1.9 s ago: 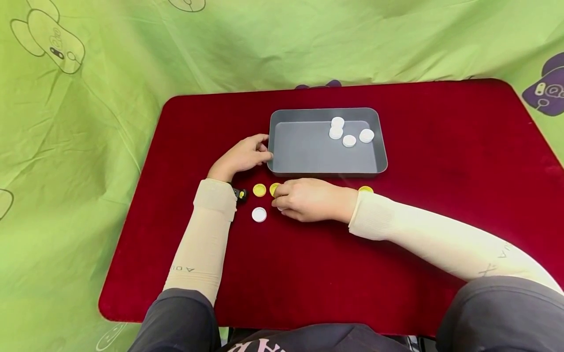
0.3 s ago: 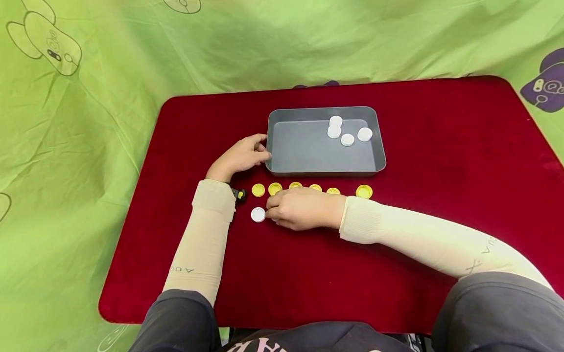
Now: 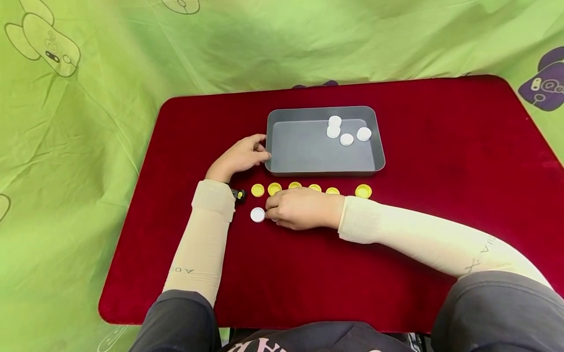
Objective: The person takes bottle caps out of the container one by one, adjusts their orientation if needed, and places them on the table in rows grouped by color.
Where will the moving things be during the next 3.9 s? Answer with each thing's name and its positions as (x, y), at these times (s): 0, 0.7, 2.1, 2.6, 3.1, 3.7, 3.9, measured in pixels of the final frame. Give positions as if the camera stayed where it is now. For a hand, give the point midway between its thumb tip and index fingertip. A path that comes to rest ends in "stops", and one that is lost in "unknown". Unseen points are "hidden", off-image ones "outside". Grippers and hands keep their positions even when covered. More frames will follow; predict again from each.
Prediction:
right hand: (277, 220) (277, 222) (288, 203) (294, 186) (308, 155) (316, 147) (318, 143)

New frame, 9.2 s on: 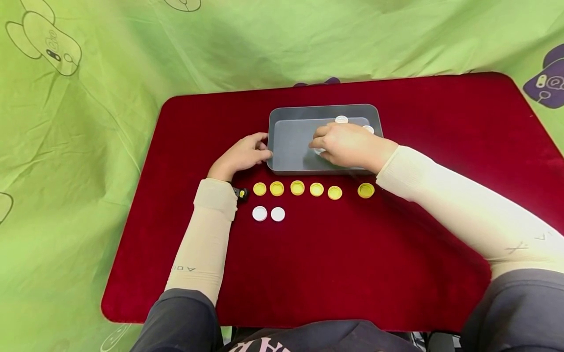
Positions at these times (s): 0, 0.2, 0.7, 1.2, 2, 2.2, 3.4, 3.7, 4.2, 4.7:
white bottle cap: (319, 151) (318, 151) (316, 154) (313, 159) (305, 173) (305, 178) hidden hidden hidden hidden
right hand: (323, 150) (322, 151) (319, 154) (316, 158) (310, 172) (308, 177) (300, 206) (299, 209) (298, 213) (298, 215)

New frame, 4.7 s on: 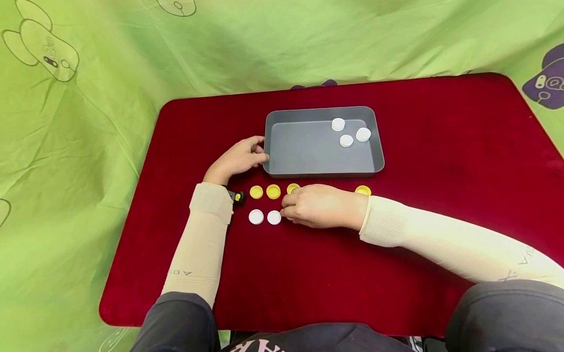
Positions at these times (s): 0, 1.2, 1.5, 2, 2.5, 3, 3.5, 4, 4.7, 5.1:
right hand: (293, 218) (294, 221) (294, 221) (294, 221) (297, 218) (300, 213) (301, 211) (304, 203) (306, 185) (309, 174)

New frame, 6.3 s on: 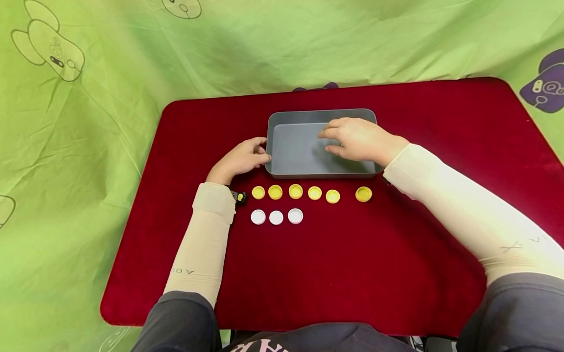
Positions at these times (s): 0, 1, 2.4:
right hand: (331, 144) (338, 132) (340, 127)

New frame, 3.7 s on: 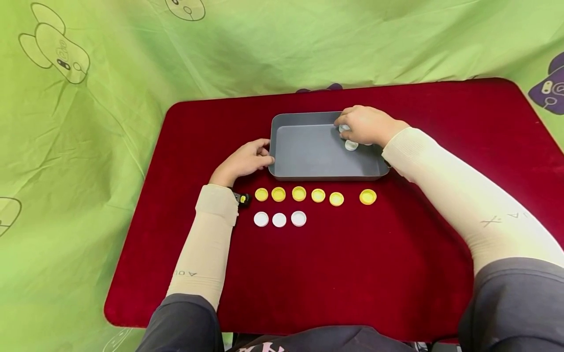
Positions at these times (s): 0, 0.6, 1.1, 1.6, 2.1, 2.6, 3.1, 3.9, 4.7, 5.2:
white bottle cap: (344, 129) (344, 130) (346, 130) (347, 129) (350, 128) (349, 130) (347, 134) (339, 142) (334, 155) (331, 162)
right hand: (346, 129) (348, 129) (349, 130) (350, 129) (353, 128) (352, 129) (350, 132) (340, 142) (335, 154) (332, 162)

